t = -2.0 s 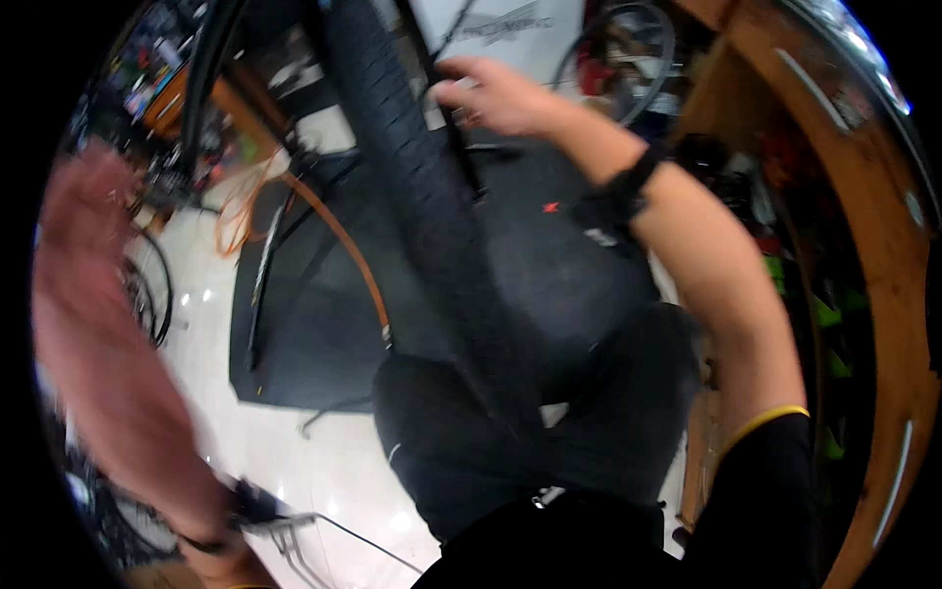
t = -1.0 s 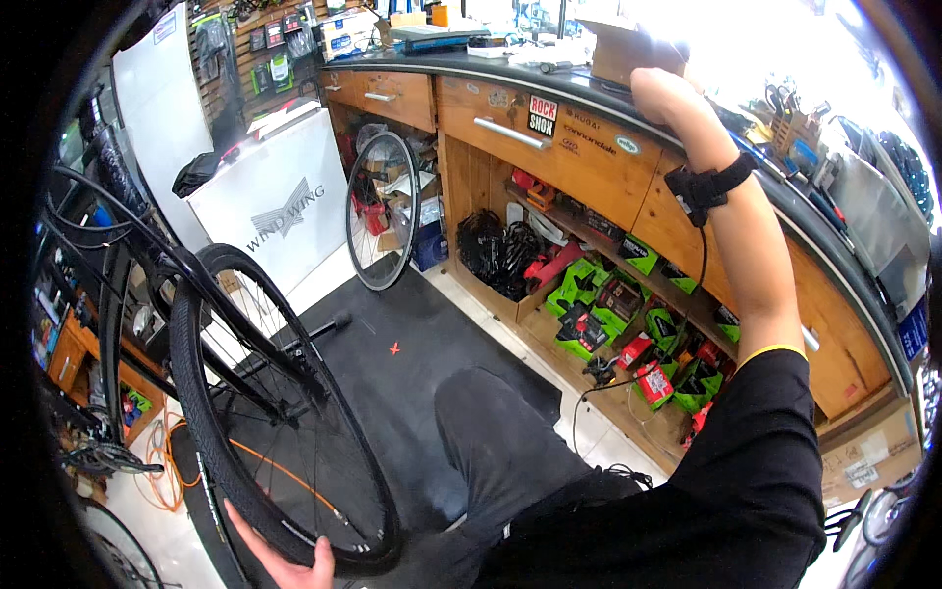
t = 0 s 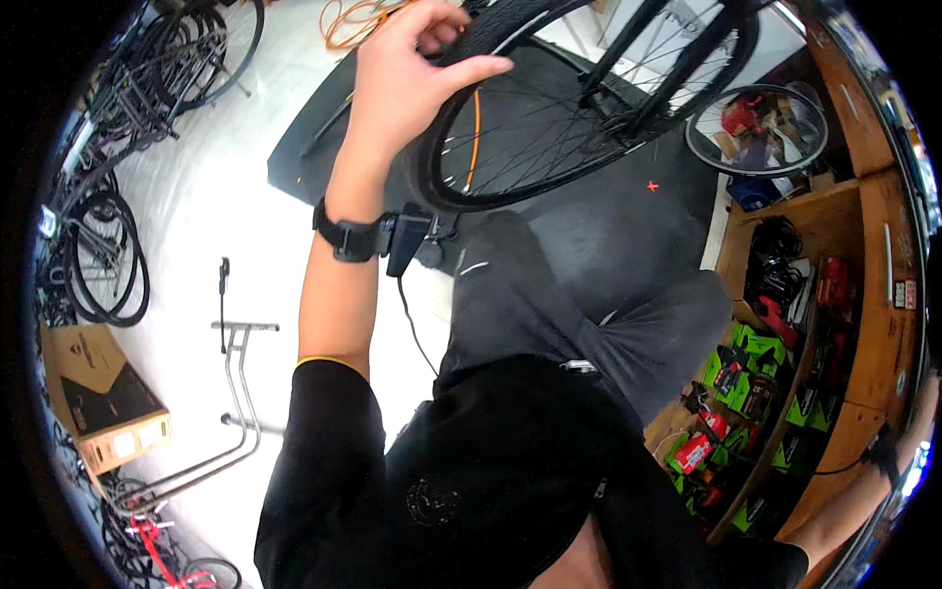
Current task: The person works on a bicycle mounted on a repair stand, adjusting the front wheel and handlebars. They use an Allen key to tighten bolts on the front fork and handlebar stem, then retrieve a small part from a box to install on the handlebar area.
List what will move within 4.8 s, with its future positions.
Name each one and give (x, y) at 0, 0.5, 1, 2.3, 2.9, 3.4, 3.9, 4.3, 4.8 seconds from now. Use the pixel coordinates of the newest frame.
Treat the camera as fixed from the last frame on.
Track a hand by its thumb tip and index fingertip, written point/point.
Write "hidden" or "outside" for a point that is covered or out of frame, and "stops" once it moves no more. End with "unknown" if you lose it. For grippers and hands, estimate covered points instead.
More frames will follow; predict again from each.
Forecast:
black bicycle front fork: (680, 66) (646, 86) (642, 31) (648, 18) (708, 41) (680, 14) stops
left hand: (496, 63)/(463, 24) (445, 74)/(416, 42) (470, 69)/(434, 51) (450, 139)/(418, 96) (513, 231)/(455, 216) (580, 305)/(547, 259) (612, 227)/(610, 195) (680, 181)/(686, 159) (697, 203)/(700, 185)
right hand: (914, 394)/(911, 398) (912, 367)/(911, 376) (909, 353)/(917, 376) unknown

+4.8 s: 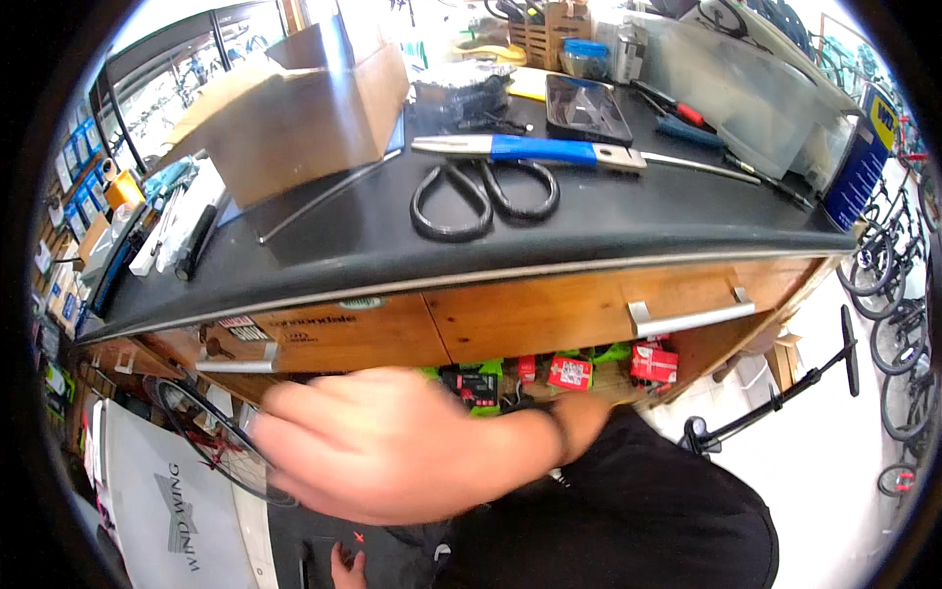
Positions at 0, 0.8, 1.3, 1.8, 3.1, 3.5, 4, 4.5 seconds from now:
long silver Allen key: (701, 166) hidden hidden hidden outside outside outside outside
left hand: (362, 553)/(339, 542) (390, 561)/(366, 545) (383, 541)/(356, 527) (372, 556)/(348, 549) outside outside outside outside
right hand: (299, 473)/(281, 435) (696, 153)/(701, 151) unknown

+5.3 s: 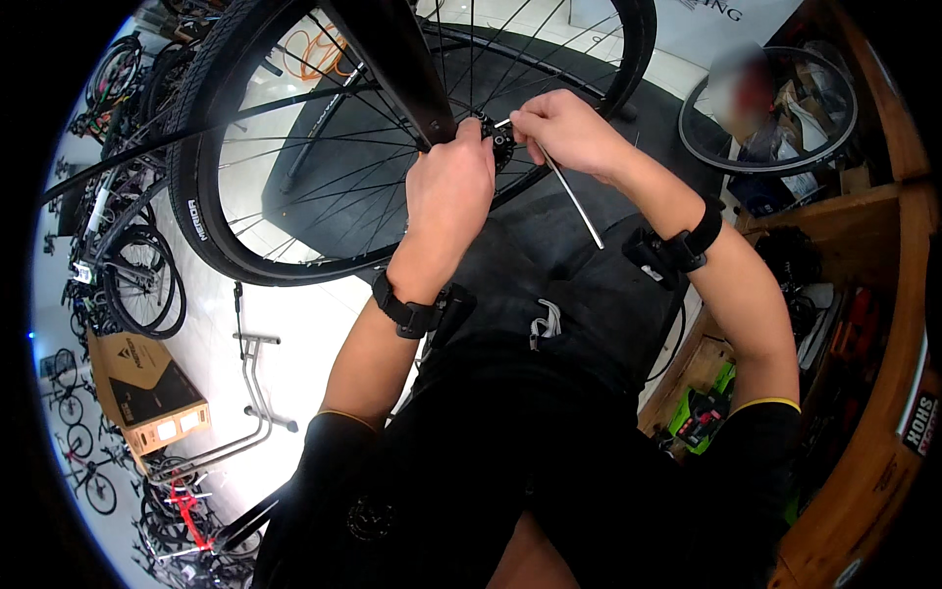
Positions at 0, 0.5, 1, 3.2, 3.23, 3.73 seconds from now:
long silver Allen key: (565, 186) (560, 189) (504, 126) (542, 202) stops
right hand: (510, 117)/(521, 145) (498, 123)/(512, 150) (507, 130)/(515, 122) (496, 122)/(506, 158) (496, 122)/(506, 157) (495, 127)/(510, 149)

